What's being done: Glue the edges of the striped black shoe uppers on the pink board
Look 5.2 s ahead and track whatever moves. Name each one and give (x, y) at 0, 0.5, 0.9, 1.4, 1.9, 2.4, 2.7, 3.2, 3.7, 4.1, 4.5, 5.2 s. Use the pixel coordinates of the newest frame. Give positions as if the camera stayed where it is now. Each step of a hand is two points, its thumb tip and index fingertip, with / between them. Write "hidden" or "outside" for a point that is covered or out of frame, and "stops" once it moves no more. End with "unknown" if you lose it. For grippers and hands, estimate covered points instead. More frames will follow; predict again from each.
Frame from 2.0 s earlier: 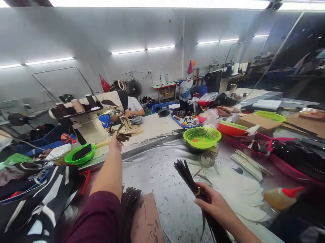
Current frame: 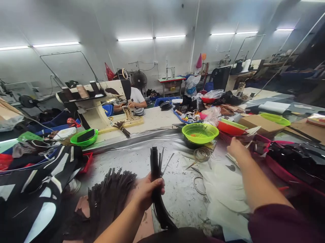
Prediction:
bunch of long black strips: (157, 189) (161, 182) (160, 188) (158, 187) (158, 187) (153, 189) (153, 188) (135, 178) (145, 190) (150, 194) (147, 193) (150, 195)
left hand: (164, 179)/(161, 175) (167, 179)/(165, 178) (163, 181)/(165, 178) (163, 179)/(162, 178) (161, 180)/(162, 180) (158, 176)/(156, 177) (161, 178)/(157, 172) (140, 169)/(138, 169) (147, 172)/(147, 171) (149, 179)/(153, 186) (148, 181)/(152, 177) (152, 180)/(151, 177)
right hand: (224, 146)/(225, 141) (158, 164)/(162, 164) (159, 165)/(163, 167) (161, 164)/(162, 167) (159, 159)/(163, 158) (173, 153)/(177, 154) (191, 145)/(193, 149) (226, 183)/(229, 190) (212, 190)/(212, 193) (148, 173)/(156, 166) (155, 165)/(156, 169) (148, 172)/(155, 165)

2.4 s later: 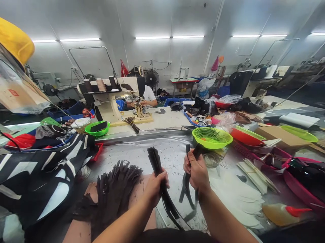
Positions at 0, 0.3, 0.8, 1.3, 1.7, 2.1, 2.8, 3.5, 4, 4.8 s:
bunch of long black strips: (164, 184) (163, 182) (146, 171) (153, 184) (160, 188) (158, 186) (160, 189) (158, 190) (154, 189) (159, 191)
left hand: (168, 172)/(166, 173) (172, 174)/(166, 168) (151, 162)/(148, 162) (159, 167)/(157, 166) (160, 174)/(163, 181) (160, 175)/(162, 172) (163, 175)/(161, 173) (160, 172)/(158, 172) (150, 166)/(153, 167) (165, 179)/(164, 181)
right hand: (188, 152)/(189, 154) (208, 146)/(208, 150) (237, 191)/(239, 199) (220, 195)/(220, 199) (161, 168)/(168, 162) (168, 161)/(168, 165) (160, 167)/(166, 162) (162, 169)/(167, 169) (163, 205)/(162, 203) (174, 164)/(173, 165)

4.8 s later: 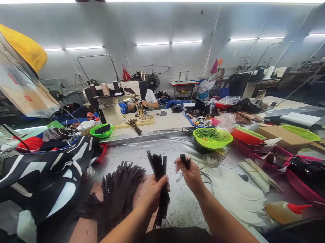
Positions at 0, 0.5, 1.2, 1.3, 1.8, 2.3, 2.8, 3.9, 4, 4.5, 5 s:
bunch of long black strips: (162, 186) (163, 188) (156, 189) (159, 188) (167, 189) (165, 187) (163, 184) (153, 194) (158, 191) (170, 186) (180, 183)
left hand: (167, 175)/(166, 177) (167, 173)/(165, 177) (153, 170)/(155, 171) (152, 168)/(158, 170) (166, 177)/(174, 182) (167, 174)/(165, 176) (164, 172)/(165, 181) (150, 174)/(152, 177) (154, 172)/(157, 175) (163, 184)/(169, 192) (163, 173)/(167, 179)
right hand: (176, 160)/(175, 162) (169, 166)/(172, 165) (181, 173)/(183, 174) (167, 196)/(167, 197) (173, 155)/(172, 156) (161, 169)/(166, 170) (164, 166)/(169, 164) (184, 163)/(185, 163) (171, 177)/(169, 179) (172, 163)/(168, 162) (176, 159)/(178, 162)

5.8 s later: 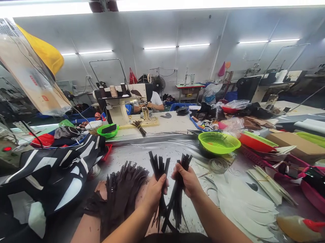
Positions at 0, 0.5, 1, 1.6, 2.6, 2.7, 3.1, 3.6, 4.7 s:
bunch of long black strips: (179, 186) (181, 186) (201, 168) (165, 206) (177, 188) (176, 186) (182, 184) (192, 177) (185, 188)
left hand: (168, 173)/(166, 180) (167, 174)/(169, 183) (162, 173)/(161, 178) (151, 168)/(152, 171) unknown
right hand: (176, 163)/(176, 168) (171, 167)/(176, 169) (199, 149)/(201, 151) (163, 220)/(162, 220) (166, 173)/(171, 174) (169, 168)/(173, 173) (177, 164)/(176, 164) (191, 155)/(194, 157) (182, 168)/(181, 168)

